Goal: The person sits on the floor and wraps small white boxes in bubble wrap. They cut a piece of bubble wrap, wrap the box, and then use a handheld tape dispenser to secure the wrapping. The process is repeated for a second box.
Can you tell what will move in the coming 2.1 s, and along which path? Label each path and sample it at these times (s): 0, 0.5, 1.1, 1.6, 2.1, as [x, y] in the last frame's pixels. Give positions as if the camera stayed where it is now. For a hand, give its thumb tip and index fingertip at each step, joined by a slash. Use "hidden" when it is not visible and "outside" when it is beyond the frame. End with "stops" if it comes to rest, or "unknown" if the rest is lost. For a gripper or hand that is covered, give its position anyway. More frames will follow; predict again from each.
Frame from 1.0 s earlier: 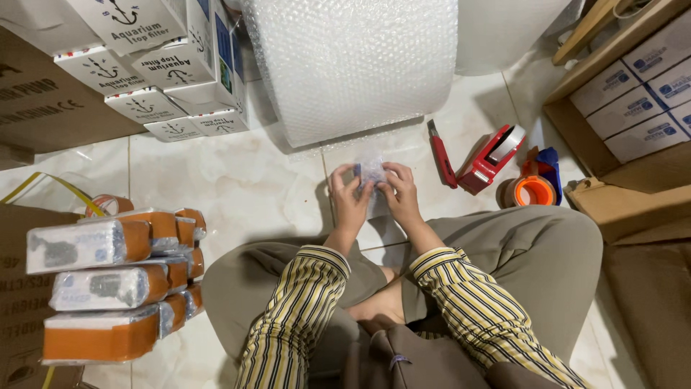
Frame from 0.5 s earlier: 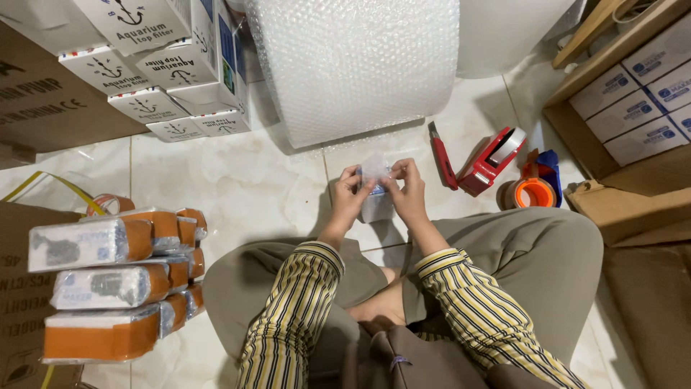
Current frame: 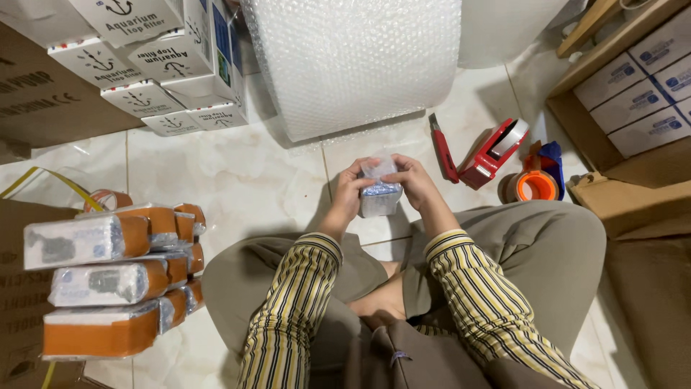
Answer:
left hand: [376, 181]/[378, 162] [382, 181]/[387, 173] [390, 197]/[387, 173] [392, 198]/[387, 177] [394, 197]/[383, 188]
right hand: [378, 181]/[378, 163] [383, 177]/[390, 173] [387, 180]/[387, 175] [391, 187]/[388, 179] [490, 168]/[488, 170]

